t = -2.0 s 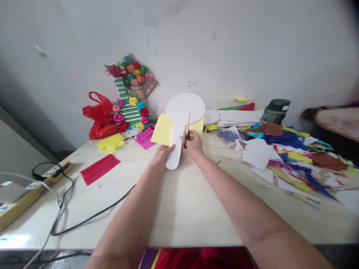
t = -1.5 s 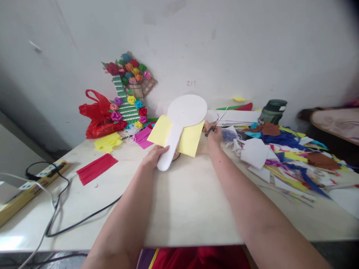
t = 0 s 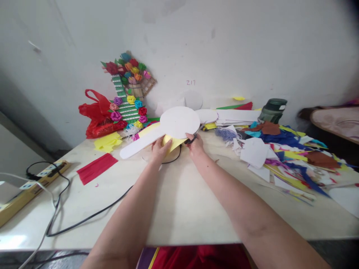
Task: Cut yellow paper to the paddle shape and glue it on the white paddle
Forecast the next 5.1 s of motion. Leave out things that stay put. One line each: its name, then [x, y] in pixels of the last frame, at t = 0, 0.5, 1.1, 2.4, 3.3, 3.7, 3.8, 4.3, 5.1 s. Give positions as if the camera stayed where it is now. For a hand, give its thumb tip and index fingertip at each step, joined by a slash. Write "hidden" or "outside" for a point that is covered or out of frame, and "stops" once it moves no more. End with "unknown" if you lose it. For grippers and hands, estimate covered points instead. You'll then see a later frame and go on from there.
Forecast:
white paddle with yellow paper: [167, 130] [169, 130] [171, 129] [160, 136] [158, 140] [160, 138] [162, 137] [156, 134] [156, 133]
black-handled scissors: [192, 138] [197, 137] [198, 135] [186, 141] [173, 147] [171, 149] [173, 148] [198, 130] [190, 147]
left hand: [171, 141]/[166, 135] [176, 142]/[170, 138] [168, 139]/[172, 143] [165, 140]/[169, 138] [162, 142]/[160, 143] [163, 143]/[160, 143] [162, 143]/[157, 143] [157, 141]/[151, 139] [155, 141]/[150, 137]
right hand: [188, 134]/[191, 134] [193, 133]/[196, 133] [194, 132]/[198, 133] [178, 139]/[183, 138] [165, 153]/[170, 151] [167, 158]/[170, 154] [168, 157]/[171, 154] [192, 134]/[196, 135] [188, 152]/[186, 152]

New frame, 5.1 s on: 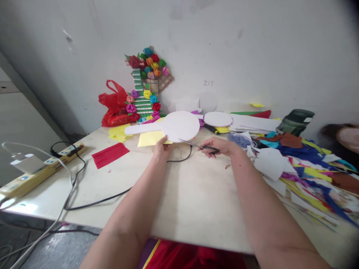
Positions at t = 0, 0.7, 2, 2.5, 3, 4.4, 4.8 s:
black-handled scissors: [203, 147] [199, 151] [196, 152] [196, 152] [195, 152] [199, 152] [200, 143]
right hand: [201, 152]/[198, 152] [198, 155]/[196, 156] [196, 157]/[194, 157] [195, 157]/[193, 156] [194, 157]/[192, 156] [194, 156]/[198, 158] [196, 140]/[195, 143]

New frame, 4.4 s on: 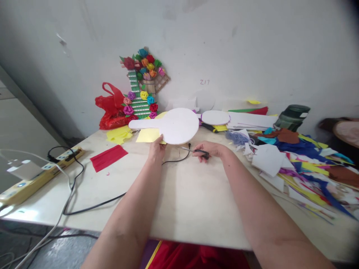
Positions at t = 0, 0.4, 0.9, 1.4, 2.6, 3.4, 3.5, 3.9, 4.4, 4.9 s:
black-handled scissors: [196, 152] [198, 142] [208, 131] [191, 150] [185, 150] stops
left hand: [163, 135]/[159, 131] [163, 135]/[159, 132] [162, 136]/[158, 133] [164, 137]/[161, 133] [166, 138]/[163, 135] stops
right hand: [192, 155]/[197, 157] [193, 140]/[193, 143] [207, 133]/[203, 136] [189, 156]/[191, 157] [181, 156]/[183, 156] stops

